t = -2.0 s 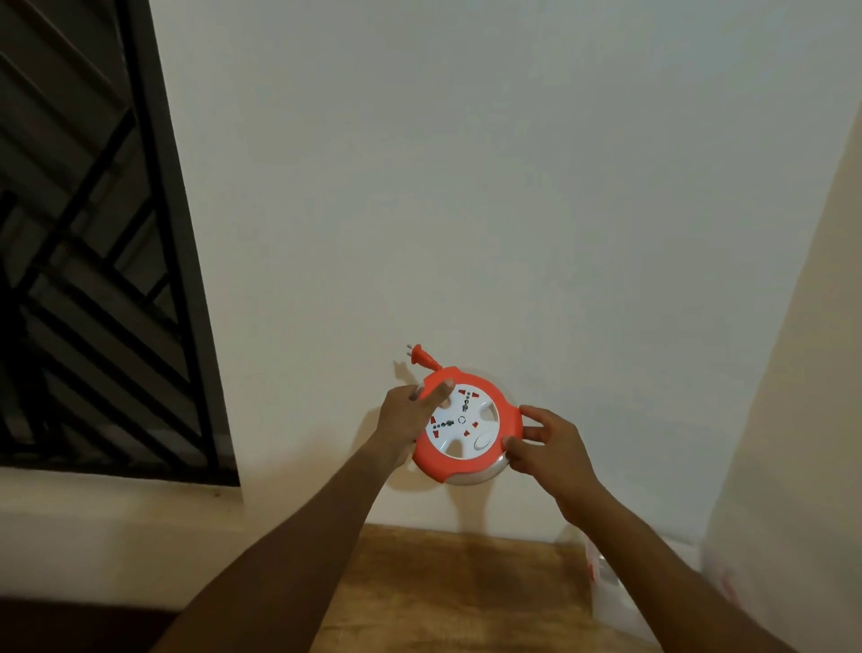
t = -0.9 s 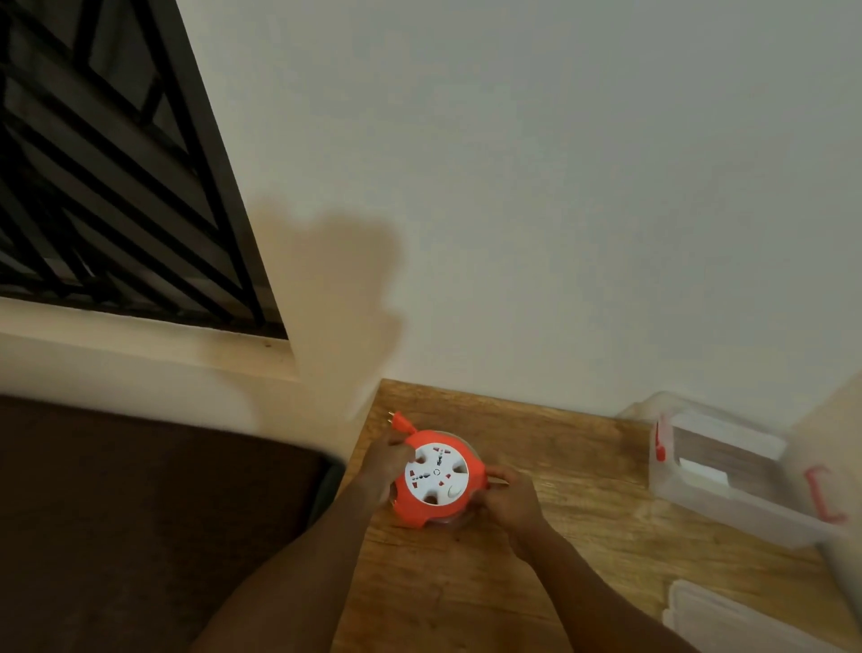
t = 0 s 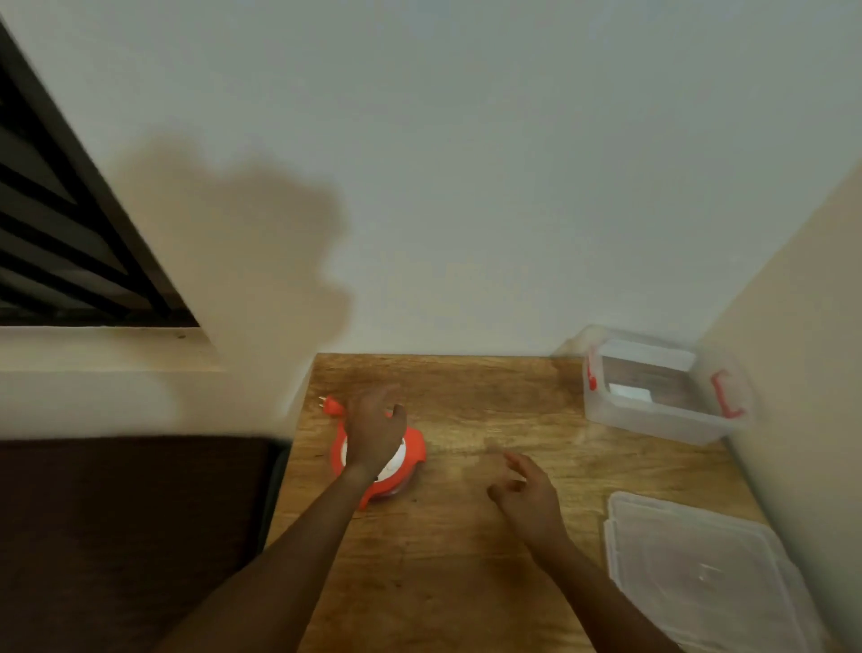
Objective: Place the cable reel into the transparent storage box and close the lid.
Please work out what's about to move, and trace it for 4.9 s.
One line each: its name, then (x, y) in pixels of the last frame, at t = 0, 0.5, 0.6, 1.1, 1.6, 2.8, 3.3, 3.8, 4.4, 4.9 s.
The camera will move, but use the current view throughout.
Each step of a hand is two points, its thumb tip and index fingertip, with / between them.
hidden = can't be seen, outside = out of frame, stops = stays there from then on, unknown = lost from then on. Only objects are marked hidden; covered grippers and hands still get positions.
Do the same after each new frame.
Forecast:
orange and white cable reel: (377, 460) (377, 460) (377, 460) (377, 460) (377, 460) (377, 460) (377, 460) (377, 460) (381, 458) (355, 482)
transparent storage box with red latches: (660, 390) (660, 390) (660, 390) (676, 386) (649, 406) (506, 406) (516, 411) (517, 423) stops
transparent plastic lid: (707, 576) (707, 576) (707, 576) (692, 578) (683, 561) (532, 558) (520, 565) stops
left hand: (396, 409)/(398, 390) (587, 382)/(576, 372) (614, 377)/(597, 374) (632, 397)/(600, 395) (577, 406)/(565, 396) (445, 430)/(433, 426) (448, 434)/(444, 435) (425, 420)/(425, 429) (380, 419)/(369, 415) (353, 448)/(325, 457)
right hand: (491, 488)/(501, 449) (722, 517)/(745, 486) (769, 542)/(782, 513) (766, 588)/(784, 563) (777, 555)/(766, 546) (611, 536)/(602, 526) (603, 538)/(598, 545) (584, 549)/(590, 522) (388, 490)/(397, 459) (372, 484)/(385, 468)

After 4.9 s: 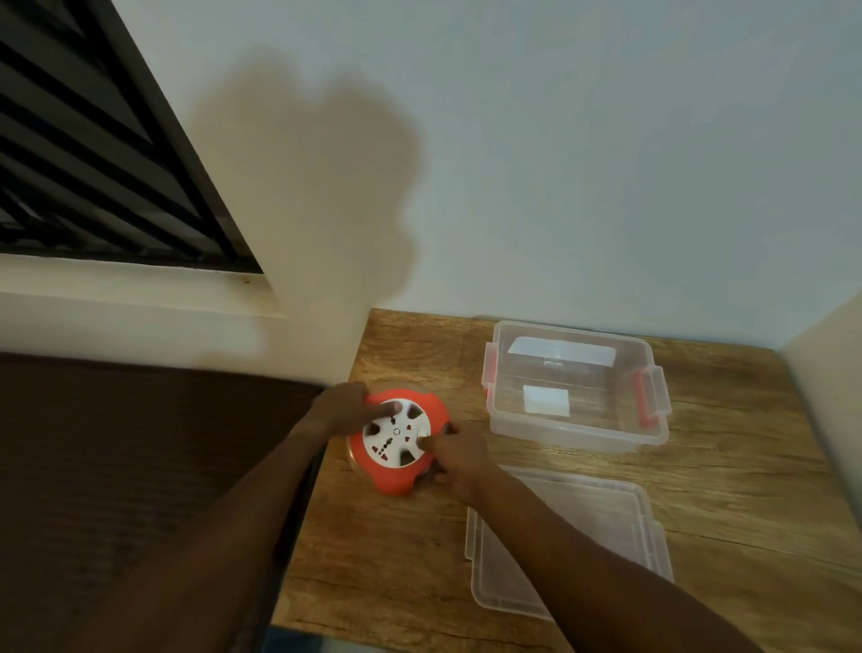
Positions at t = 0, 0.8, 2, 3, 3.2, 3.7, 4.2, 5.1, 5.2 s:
orange and white cable reel: (399, 438) (535, 340) (560, 402) stops
transparent plastic lid: (568, 543) (568, 543) (568, 543) (565, 546) (569, 511) (605, 357) (592, 378) (570, 388) (570, 388)
left hand: (399, 405)/(371, 410) (526, 307)/(504, 324) (546, 376)/(538, 376) (477, 510)/(456, 486) (476, 469)/(457, 442) (520, 302)/(525, 320) (504, 333)/(497, 317) (487, 358)/(502, 371) (489, 358)/(504, 370)
right hand: (416, 442)/(430, 429) (581, 340)/(601, 313) (591, 391)/(610, 369) (669, 578)/(675, 566) (683, 548)/(691, 540) (721, 359)/(694, 373) (686, 393)/(704, 360) (645, 399)/(661, 373) (643, 397)/(661, 374)

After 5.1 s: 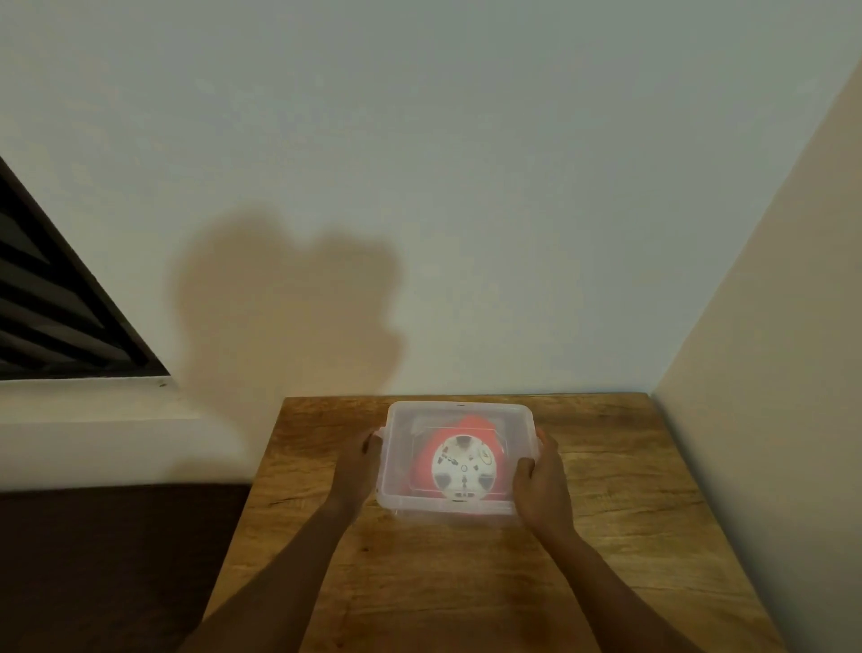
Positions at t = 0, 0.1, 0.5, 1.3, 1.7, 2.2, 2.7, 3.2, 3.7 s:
orange and white cable reel: (462, 462) (462, 462) (462, 462) (462, 462) (462, 462) (495, 486) (595, 470) (623, 393) (614, 410)
transparent storage box with red latches: (458, 469) (458, 469) (458, 469) (458, 469) (458, 469) (495, 489) (596, 473) (622, 402) (614, 414)
transparent plastic lid: (458, 454) (458, 454) (459, 457) (462, 458) (461, 461) (498, 481) (603, 462) (629, 385) (619, 399)
left hand: (381, 435)/(397, 446) (384, 435)/(399, 445) (388, 438)/(397, 443) (397, 446)/(380, 430) (391, 450)/(387, 435) (424, 460)/(410, 437) (544, 469)/(534, 435) (577, 389)/(567, 369) (566, 416)/(554, 378)
right hand: (523, 455)/(535, 429) (520, 454)/(535, 430) (522, 452)/(544, 433) (523, 449)/(537, 448) (529, 449)/(534, 439) (565, 491)/(565, 489) (681, 466)/(670, 466) (708, 386)/(694, 400) (692, 404)/(683, 409)

